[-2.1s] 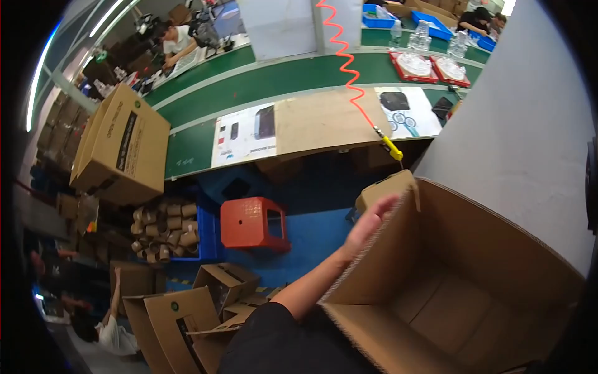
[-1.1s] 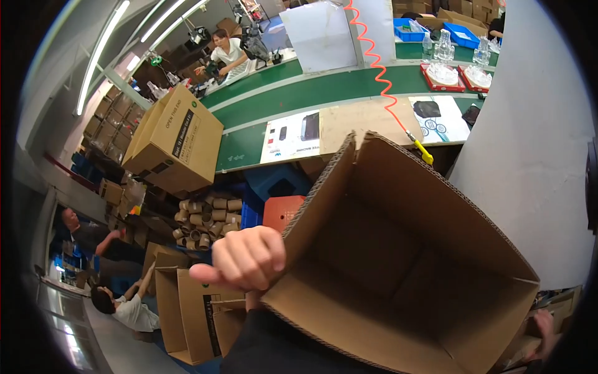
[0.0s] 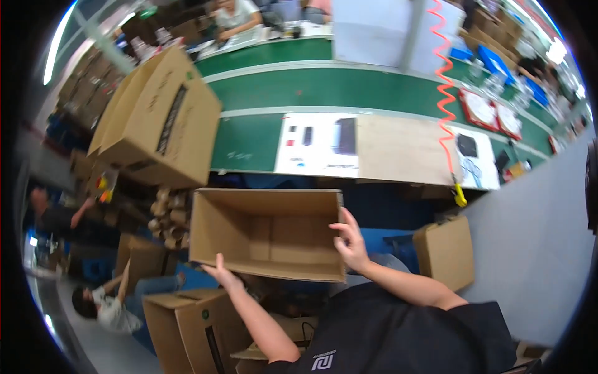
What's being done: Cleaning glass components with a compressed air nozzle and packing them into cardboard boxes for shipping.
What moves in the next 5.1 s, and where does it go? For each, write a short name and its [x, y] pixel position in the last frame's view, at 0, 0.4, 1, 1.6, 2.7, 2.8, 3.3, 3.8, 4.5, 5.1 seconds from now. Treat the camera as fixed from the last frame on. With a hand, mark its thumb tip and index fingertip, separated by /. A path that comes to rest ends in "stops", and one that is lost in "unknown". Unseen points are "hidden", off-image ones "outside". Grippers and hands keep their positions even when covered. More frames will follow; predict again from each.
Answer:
open cardboard box: [268, 234] [264, 232] [284, 232] stops
yellow air gun with orange coiled hose: [460, 195] [460, 195] [460, 195] [460, 195] [460, 195] [460, 195] [471, 197] [457, 180] [400, 245] [413, 240]
clear glass figure on red base: [482, 103] [482, 103] [482, 103] [482, 103] [482, 103] [482, 103] [482, 103] [482, 103] [475, 95] [474, 126]
left hand: [218, 253]/[203, 255] [210, 255]/[195, 255] [273, 276]/[245, 289] [371, 234]/[351, 236] [384, 234]/[382, 231] [387, 229]/[386, 226] [443, 197]/[442, 191] [447, 187]/[440, 174] [408, 242]/[397, 239] [419, 236]/[415, 235]
right hand: [339, 237]/[332, 226] [353, 221]/[346, 203] [395, 184]/[390, 170] [396, 185]/[390, 170] [497, 80]/[498, 80] [488, 95]/[483, 98] [448, 179]/[446, 181] [463, 145]/[455, 145] [480, 74]/[485, 62] [479, 91]/[488, 70]

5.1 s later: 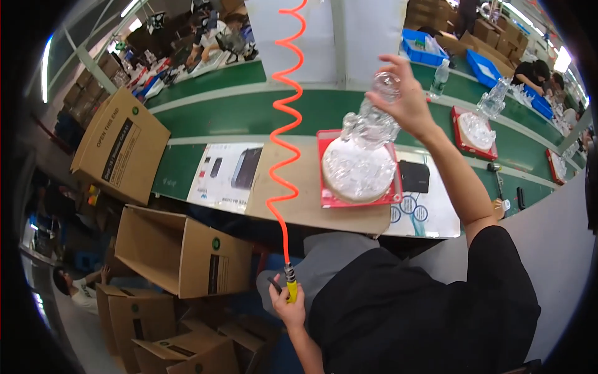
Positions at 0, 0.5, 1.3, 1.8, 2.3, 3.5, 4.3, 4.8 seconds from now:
yellow air gun with orange coiled hose: [292, 290] [282, 299] [289, 265] stops
clear glass figure on red base: [364, 151] [330, 181] [333, 190] [331, 189] [331, 188] [328, 190] [332, 189] [333, 189]
left hand: [298, 288]/[295, 286] [291, 293]/[289, 291] [295, 261]/[289, 261] stops
right hand: [371, 95]/[381, 57] [356, 146]/[362, 123] [372, 233]/[380, 223] [375, 233]/[377, 228] [371, 224]/[371, 221] [391, 212]/[389, 210] [374, 232]/[375, 230] [393, 226]/[392, 223]

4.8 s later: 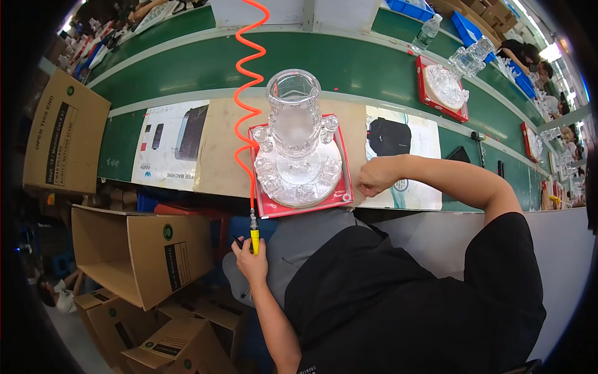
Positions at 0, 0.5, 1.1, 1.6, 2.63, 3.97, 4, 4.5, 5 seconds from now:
right hand: [370, 195]/[369, 191] [348, 200]/[346, 198] [350, 207]/[350, 198] [345, 207]/[347, 199] [342, 199]/[347, 197] [353, 203]/[350, 199] [353, 204]/[350, 199] [355, 196]/[356, 185] [353, 200]/[352, 190]

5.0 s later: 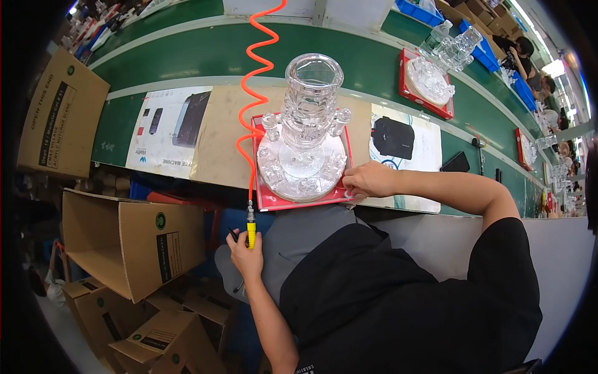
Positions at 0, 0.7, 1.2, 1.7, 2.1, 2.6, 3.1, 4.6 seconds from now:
yellow air gun with orange coiled hose: [251, 234] [251, 234] [250, 233] [250, 233] [240, 239] [275, 218] [501, 159] [423, 140]
clear glass figure on red base: [304, 140] [304, 142] [303, 144] [305, 144] [304, 146] [304, 146] [304, 146] [325, 138]
left hand: [257, 234]/[247, 233] [257, 234]/[247, 234] [257, 234]/[247, 233] [258, 234]/[248, 234] [249, 236]/[241, 233] [306, 220]/[288, 176] [316, 135]/[289, 82] [282, 154]/[271, 135]
right hand: [354, 196]/[354, 186] [350, 199]/[348, 195] [342, 200]/[344, 192] [345, 207]/[345, 198] [382, 204]/[383, 204] [333, 265]/[251, 145] [516, 173]/[488, 148] [424, 117]/[409, 104]

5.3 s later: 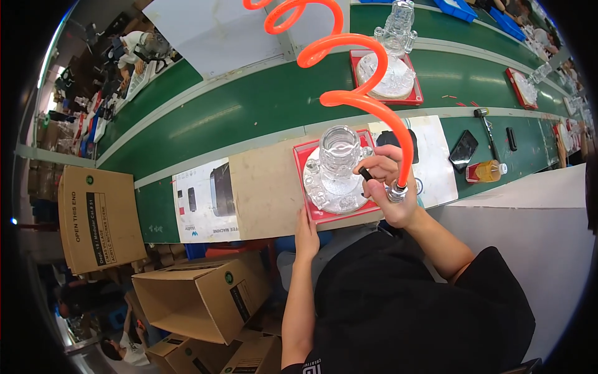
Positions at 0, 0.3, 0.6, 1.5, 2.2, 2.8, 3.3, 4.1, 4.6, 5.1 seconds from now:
yellow air gun with orange coiled hose: [384, 192] [382, 200] [365, 210] [401, 162] [370, 124] [380, 174] [384, 179] [381, 178] [374, 166] [376, 190]
clear glass figure on red base: [338, 172] [340, 172] [339, 172] [338, 176] [335, 184] [337, 181] [335, 180] [329, 179] [336, 178] [335, 181]
left hand: [313, 220]/[304, 205] [315, 219]/[306, 203] [318, 227]/[314, 213] [334, 229]/[333, 219] [309, 224]/[294, 211] [324, 200]/[300, 184] [321, 201]/[302, 186] [344, 218]/[339, 205] stops
right hand: [371, 183]/[378, 150] [368, 192]/[375, 160] [354, 201]/[355, 174] [397, 137]/[395, 129] [354, 124]/[355, 116] [356, 172]/[359, 146] [354, 171]/[357, 145] [355, 169]/[356, 148] [364, 167]/[367, 152] [358, 201]/[369, 176]

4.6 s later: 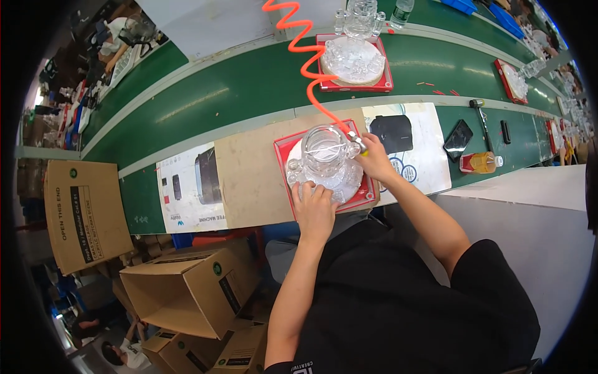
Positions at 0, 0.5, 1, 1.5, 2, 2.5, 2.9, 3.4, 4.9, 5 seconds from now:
yellow air gun with orange coiled hose: [365, 152] [367, 178] [364, 178] [363, 177] [370, 176] [378, 175] [398, 178] [361, 177] [416, 170] [403, 169]
clear glass figure on red base: [326, 165] [324, 167] [320, 166] [320, 167] [319, 165] [323, 167] [319, 167] [283, 193] [279, 196] [268, 204]
left hand: [337, 204]/[330, 194] [338, 204]/[329, 195] [334, 204]/[329, 193] [315, 193]/[286, 175] [309, 194]/[283, 175] [311, 195]/[271, 168] [341, 157]/[303, 128] [281, 189]/[245, 178] [290, 184]/[252, 176] [287, 195]/[249, 186]
right hand: [354, 153]/[358, 138] [349, 188]/[360, 162] stops

